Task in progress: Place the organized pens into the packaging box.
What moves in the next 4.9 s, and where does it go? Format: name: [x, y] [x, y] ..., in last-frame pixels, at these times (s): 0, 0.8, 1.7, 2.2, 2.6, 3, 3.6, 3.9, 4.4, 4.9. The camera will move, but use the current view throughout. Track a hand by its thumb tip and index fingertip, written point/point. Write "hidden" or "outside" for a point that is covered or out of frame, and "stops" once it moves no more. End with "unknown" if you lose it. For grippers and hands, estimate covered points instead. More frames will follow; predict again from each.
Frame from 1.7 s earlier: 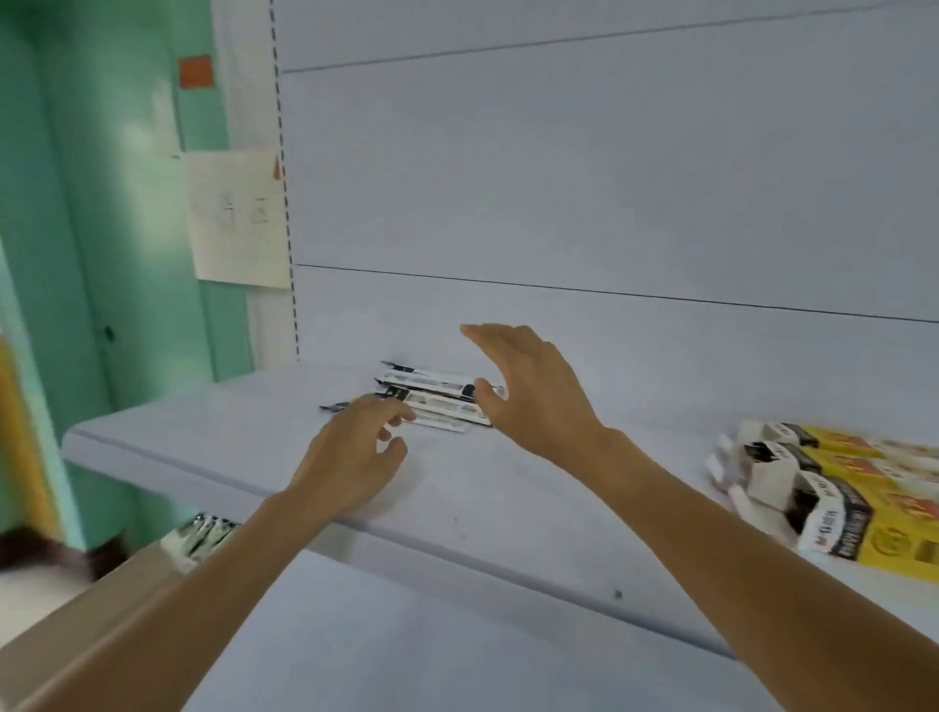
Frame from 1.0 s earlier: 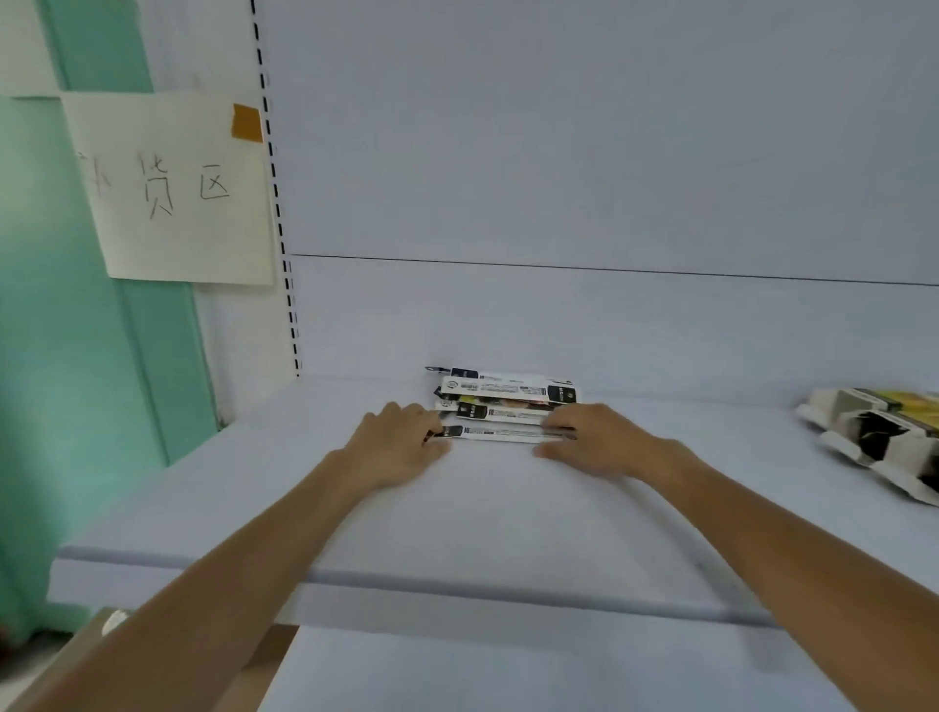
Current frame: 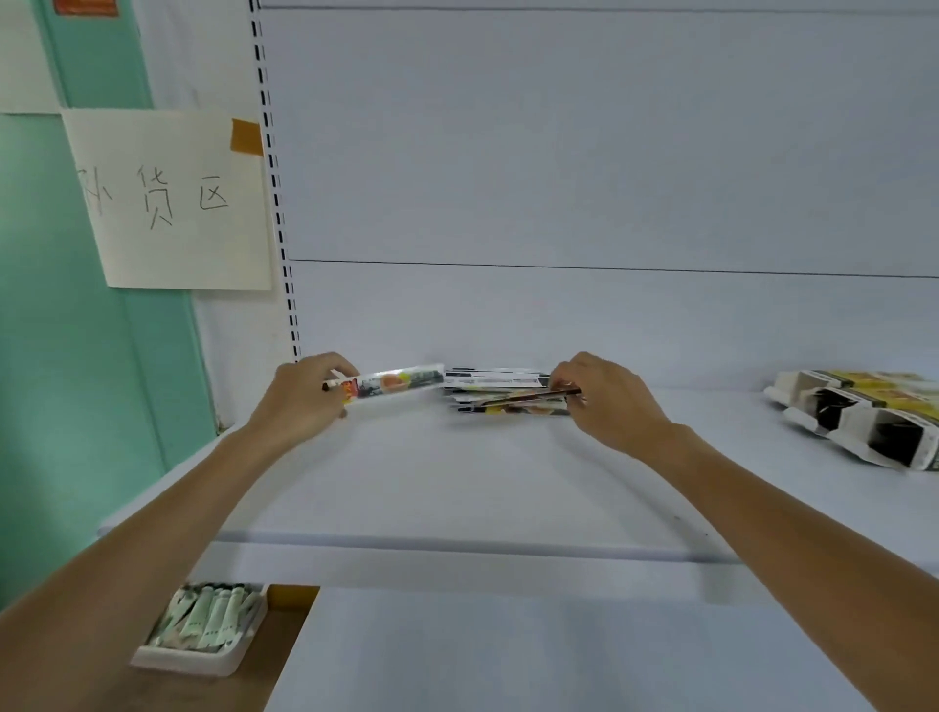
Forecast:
bunch of packaged pen refills: [448, 388] [519, 422] [532, 431] [698, 403] [805, 415] [829, 429] [853, 437] [869, 438] hidden hidden
yellow M&G packaging box: [902, 437] [902, 437] [902, 437] [902, 437] [937, 443] [902, 442] [894, 443] [892, 442] [885, 444] [867, 441]
left hand: [332, 383]/[358, 374] [535, 464]/[521, 406] [537, 430]/[527, 407] [724, 385]/[689, 417] [831, 398]/[790, 419] [861, 412]/[822, 437] [833, 397]/[815, 411] [855, 431]/[868, 429] [887, 427]/[869, 422] [896, 428]/[868, 404]
right hand: [576, 389]/[551, 380] [545, 429]/[543, 419] [580, 390]/[604, 431] [798, 356]/[783, 367] outside outside outside outside outside outside

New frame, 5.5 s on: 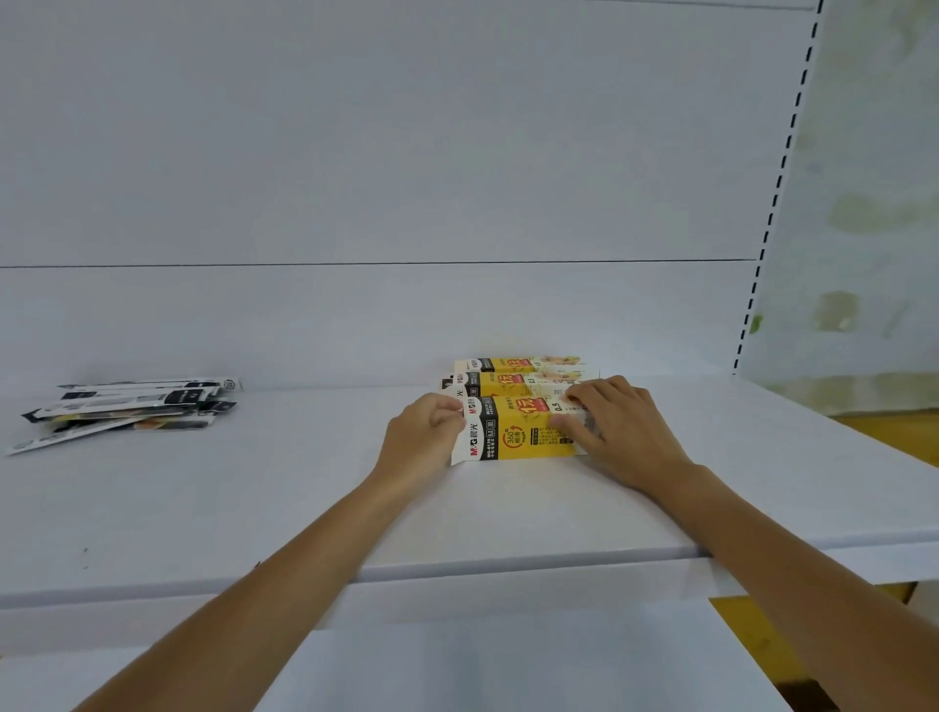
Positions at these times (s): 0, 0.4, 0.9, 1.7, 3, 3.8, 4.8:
bunch of packaged pen refills: hidden hidden hidden hidden outside [14, 408] [23, 433]
yellow M&G packaging box: [533, 427] [535, 424] [550, 415] stops
left hand: [455, 412]/[463, 402] [468, 458]/[490, 443] [242, 451]/[266, 434] outside/[16, 414] outside outside [25, 433]/[42, 416]
right hand: [547, 417]/[563, 395] [557, 417]/[565, 400] [341, 402]/[346, 369] [140, 382]/[139, 342] [101, 399]/[108, 399] [82, 416]/[94, 403] outside/[29, 425]

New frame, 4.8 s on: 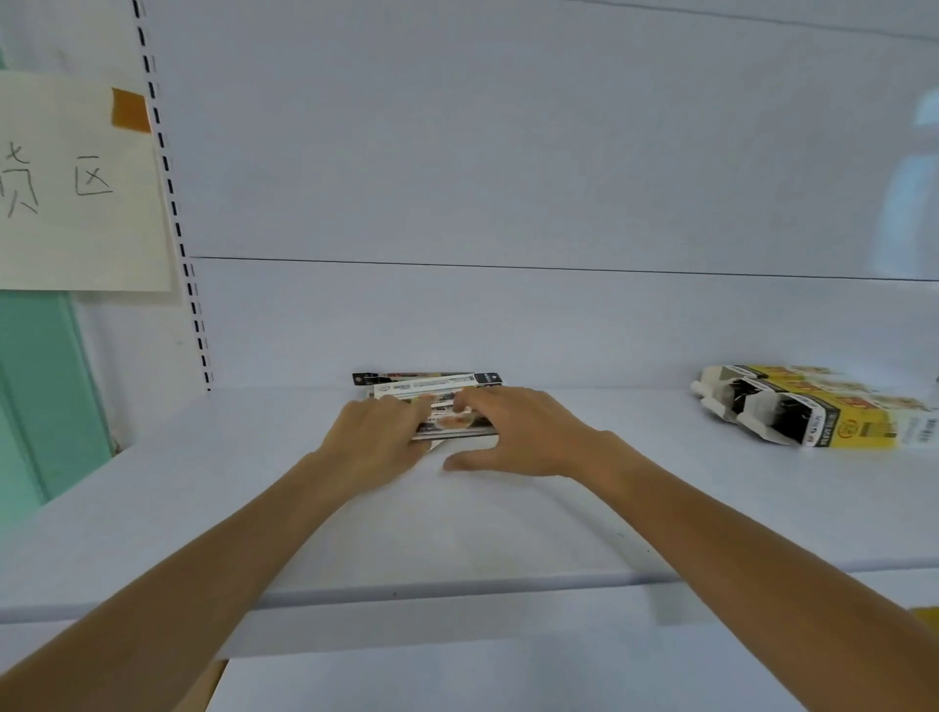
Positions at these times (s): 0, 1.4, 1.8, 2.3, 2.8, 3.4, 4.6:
bunch of packaged pen refills: [445, 424] [737, 411] [747, 399] [751, 412] [756, 410] [760, 412] [772, 417]
yellow M&G packaging box: [851, 423] [819, 421] [816, 423] [820, 423] [824, 424] [828, 424] [836, 425]
left hand: [434, 424]/[426, 408] [759, 399]/[719, 413] [753, 391]/[736, 410] [760, 402]/[740, 421] [765, 402]/[742, 420] [770, 403]/[749, 425] [765, 409]/[751, 408]
right hand: [445, 450]/[461, 417] [884, 397]/[874, 409] [894, 399]/[868, 408] [905, 399]/[869, 409] [901, 399]/[869, 410] [900, 398]/[871, 411] [901, 405]/[879, 393]

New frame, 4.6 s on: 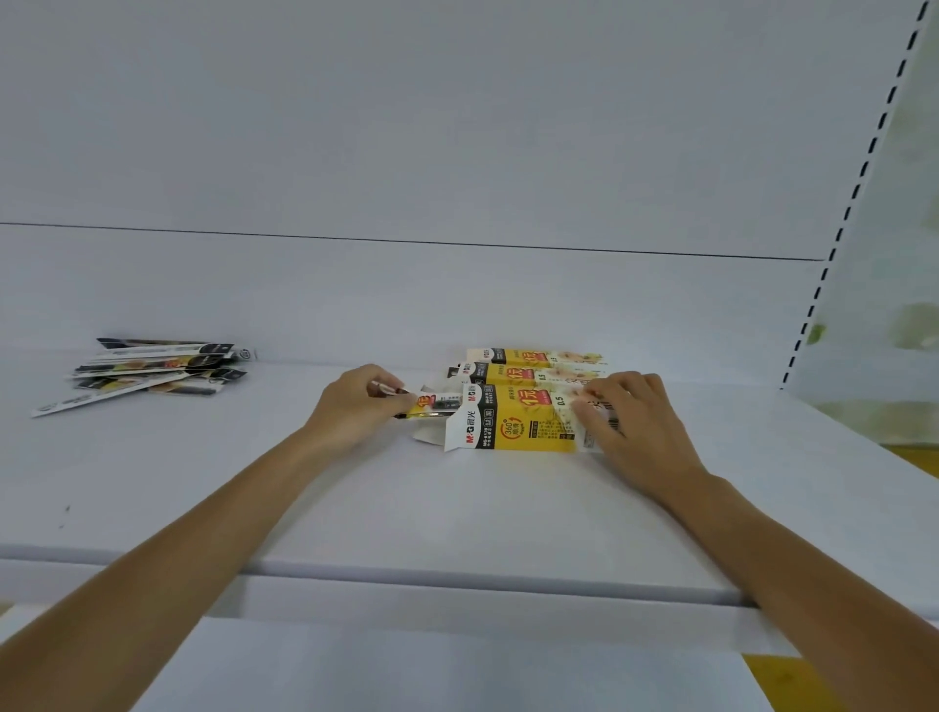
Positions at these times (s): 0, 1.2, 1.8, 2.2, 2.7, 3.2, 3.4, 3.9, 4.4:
bunch of packaged pen refills: [430, 404] [448, 412] hidden hidden hidden hidden hidden hidden hidden
bunch of packaged pen refills: hidden hidden hidden hidden hidden hidden [99, 370] [107, 373] [62, 326]
yellow M&G packaging box: [530, 418] [536, 427] [541, 427] [535, 429] [376, 415] [164, 396] [59, 387] stops
left hand: [416, 394]/[407, 392] [424, 416]/[448, 404] [449, 461]/[491, 422] [383, 432]/[411, 406] outside/[21, 360] outside/[11, 338] [75, 374]/[99, 369] [80, 361]/[60, 384] [37, 355]/[38, 362]
right hand: [577, 399]/[582, 385] [583, 397]/[587, 394] [585, 399]/[589, 399] [577, 381]/[583, 371] [160, 235]/[154, 183] [85, 272]/[76, 226] [136, 391]/[116, 360] [145, 358]/[152, 354] [99, 331]/[143, 342]

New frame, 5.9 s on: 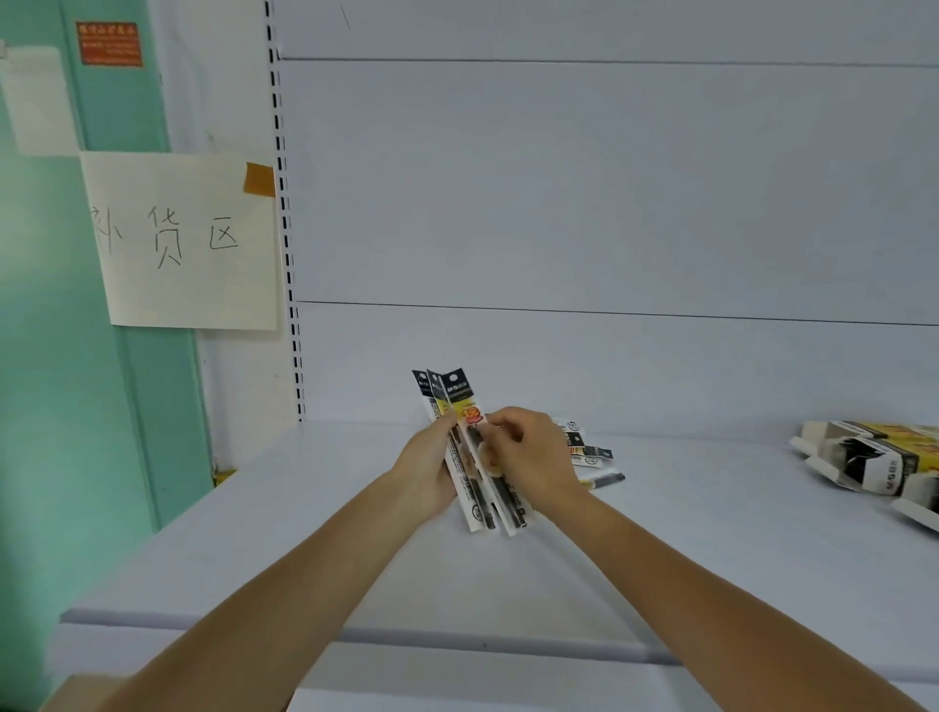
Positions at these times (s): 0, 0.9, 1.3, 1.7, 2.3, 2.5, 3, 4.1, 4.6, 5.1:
bunch of packaged pen refills: [469, 452] [521, 453] [561, 464] [716, 474] [904, 480] [900, 492] [927, 496] [913, 488] hidden hidden
yellow M&G packaging box: [920, 502] [920, 502] [920, 502] [920, 502] outside outside outside outside outside outside
left hand: [469, 411]/[489, 421] [531, 495]/[514, 434] [574, 467]/[546, 454] [741, 481]/[688, 484] [895, 462]/[867, 495] [890, 477]/[858, 507] [923, 484]/[898, 515] [923, 480]/[904, 470] outside/[916, 456] outside
right hand: [481, 421]/[473, 434] [543, 483]/[577, 477] [601, 421]/[594, 443] [790, 408]/[774, 436] outside outside outside outside outside outside

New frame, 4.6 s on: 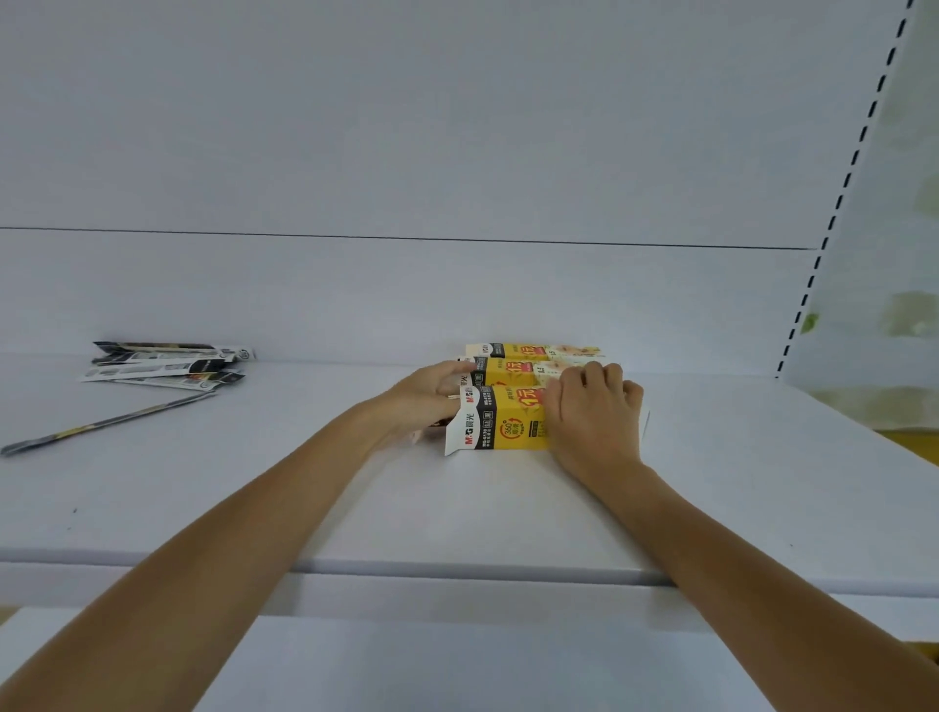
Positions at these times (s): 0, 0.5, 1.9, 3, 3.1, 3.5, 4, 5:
left hand: [467, 410]/[478, 372] [456, 398]/[459, 417] [429, 398]/[437, 395] [446, 419]/[461, 409] [449, 416]/[464, 408] [449, 384]/[459, 399] [471, 370]/[492, 388] [483, 420]/[488, 423]
right hand: [565, 398]/[577, 413] [560, 389]/[572, 412] [564, 376]/[571, 394] [566, 381]/[571, 393] [565, 381]/[570, 394] [566, 379]/[571, 394] [565, 383]/[569, 405] [568, 388]/[575, 400]

